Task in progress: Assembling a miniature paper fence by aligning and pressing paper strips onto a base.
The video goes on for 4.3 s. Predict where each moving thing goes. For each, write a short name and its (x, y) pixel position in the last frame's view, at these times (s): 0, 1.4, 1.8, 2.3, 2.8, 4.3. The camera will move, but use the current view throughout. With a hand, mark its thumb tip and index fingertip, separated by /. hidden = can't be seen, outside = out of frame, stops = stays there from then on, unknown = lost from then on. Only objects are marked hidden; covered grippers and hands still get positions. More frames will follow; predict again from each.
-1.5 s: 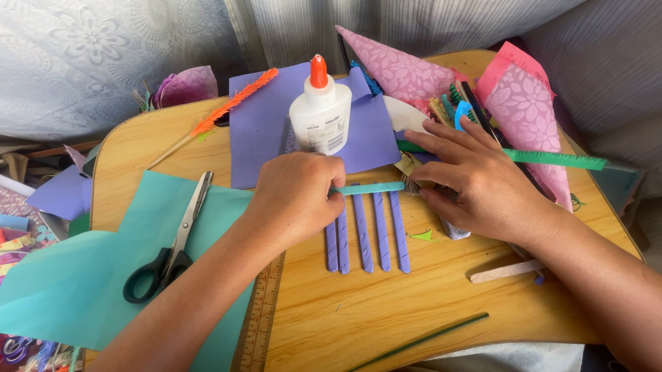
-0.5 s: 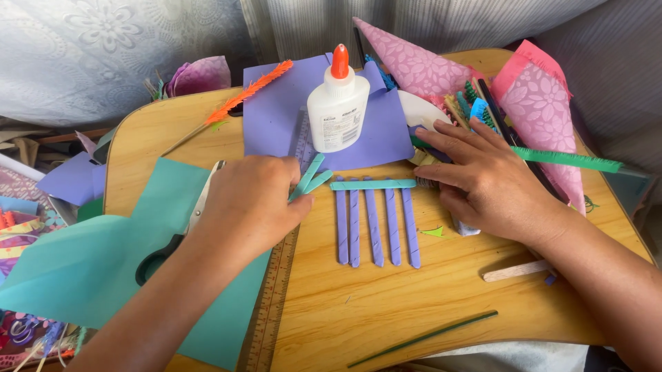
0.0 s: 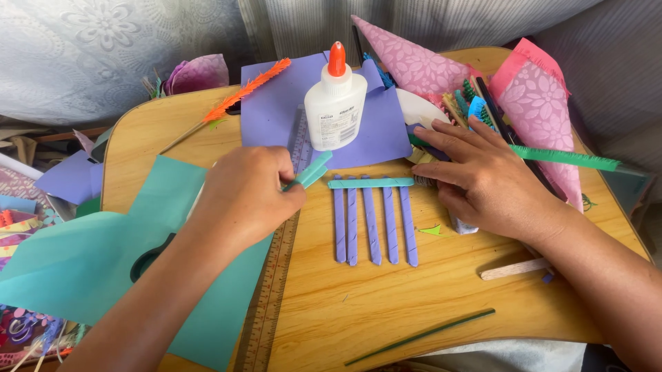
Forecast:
teal paper-wrapped stick: (307, 180) (379, 256) (382, 261) stops
teal paper-wrapped stick: (313, 167) (303, 183) (303, 183) hidden hidden hidden
left hand: (289, 190)/(283, 194) (334, 241)/(323, 251) (325, 202)/(316, 211) (326, 183)/(319, 192) (324, 175)/(324, 180) (320, 174)/(323, 181)
right hand: (444, 184)/(413, 170) (436, 190)/(413, 172) (425, 192)/(410, 173) (418, 188)/(411, 177) (419, 186)/(417, 180) (419, 182)/(415, 175)

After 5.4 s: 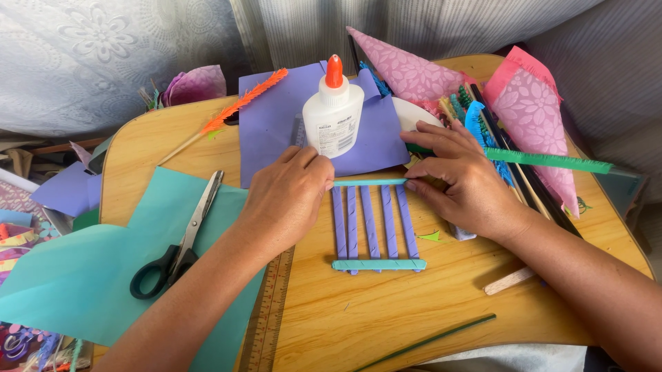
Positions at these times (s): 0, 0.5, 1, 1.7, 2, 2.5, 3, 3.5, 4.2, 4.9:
teal paper-wrapped stick: (379, 265) (379, 265) (379, 265) (379, 265) (379, 265) (379, 265) (383, 261) (384, 258) (392, 258) (390, 259)
left hand: (315, 180)/(318, 186) (316, 182)/(318, 188) (316, 182)/(318, 188) (314, 182)/(317, 189) (315, 182)/(318, 189) (323, 182)/(318, 188) (373, 268)/(357, 259) (368, 262)/(366, 256) (352, 258)/(362, 269) (350, 260)/(360, 267)

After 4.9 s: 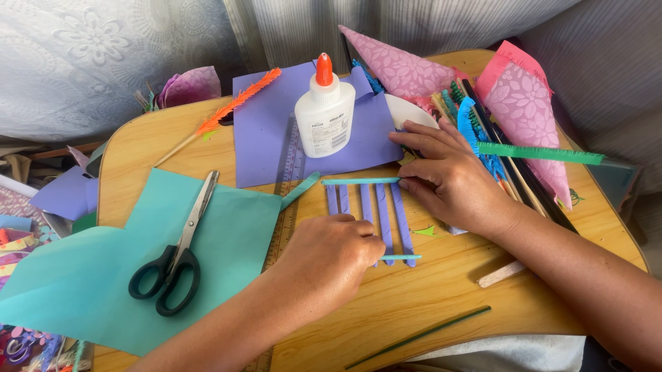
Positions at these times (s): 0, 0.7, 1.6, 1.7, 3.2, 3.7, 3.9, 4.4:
left hand: (348, 259)/(358, 266) (346, 259)/(360, 269) (366, 254)/(366, 264) (365, 253)/(366, 263) (323, 181)/(330, 180) (330, 184)/(336, 179) (309, 174)/(306, 180) (297, 194)/(291, 193)
right hand: (401, 182)/(400, 178) (402, 179)/(404, 181) (402, 179)/(403, 181) (402, 178)/(404, 181) (407, 175)/(406, 181) (407, 179)/(399, 174) (408, 191)/(397, 173) (417, 189)/(403, 176)

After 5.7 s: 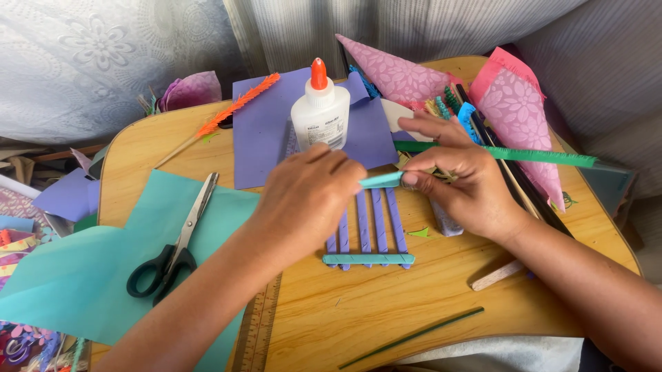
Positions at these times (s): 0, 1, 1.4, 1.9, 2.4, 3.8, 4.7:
left hand: (353, 182)/(347, 186) (309, 179)/(309, 182) stops

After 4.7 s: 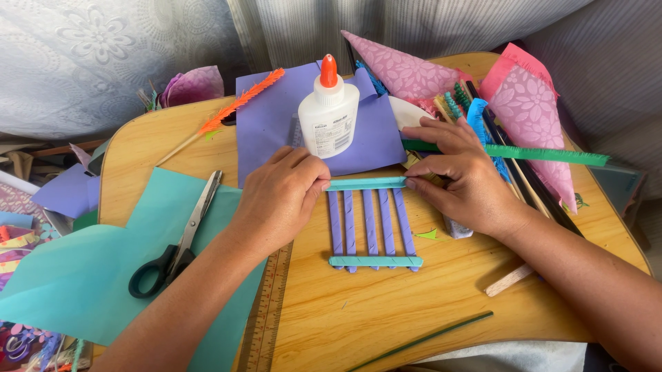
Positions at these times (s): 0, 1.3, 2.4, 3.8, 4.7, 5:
teal paper-wrapped stick: (366, 183) (366, 182) (377, 181) (329, 204) (332, 194) (333, 194)
left hand: (318, 177)/(316, 185) (317, 177)/(316, 183) (335, 175)/(349, 176) (315, 242)/(320, 238) (329, 237)/(329, 234) (329, 239)/(331, 234)
right hand: (409, 182)/(406, 180) (410, 180)/(408, 178) (424, 176)/(421, 181) (391, 278)/(370, 198) stops

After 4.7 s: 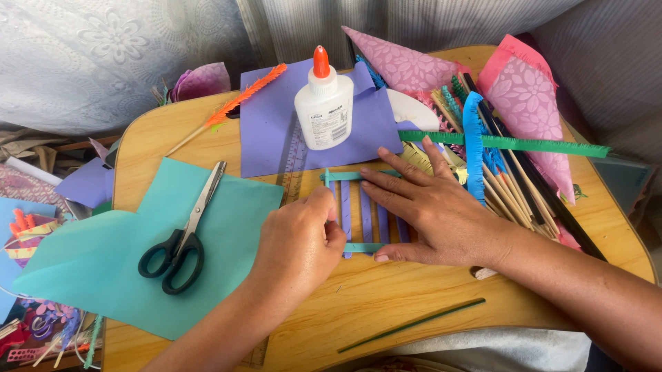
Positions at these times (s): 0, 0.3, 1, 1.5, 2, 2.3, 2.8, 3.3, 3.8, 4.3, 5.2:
teal paper-wrapped stick: (357, 176) (358, 176) (357, 177) (357, 176) (357, 176) (357, 177) (362, 176) (362, 176) (365, 176) (365, 175) (343, 165)
teal paper-wrapped stick: (327, 182) (328, 182) (328, 183) (328, 182) (328, 182) (328, 182) (290, 166) (293, 157) stops
left hand: (324, 223)/(323, 220) (324, 225)/(325, 220) (327, 232)/(329, 221) (328, 229)/(330, 221) (327, 229)/(329, 223) (327, 230)/(330, 223) (280, 201)/(280, 200) (304, 192)/(310, 187) (330, 178)/(335, 179) (312, 174)/(324, 188) (342, 202)/(353, 194)
right hand: (376, 259)/(364, 184) (377, 260)/(364, 184) (377, 260)/(364, 185) (378, 260)/(363, 186) (376, 259)/(363, 185) (378, 261)/(363, 187) (393, 227)/(377, 165) (412, 196)/(393, 174) (404, 197)/(387, 167) (405, 197)/(390, 165) (417, 202)/(387, 201)

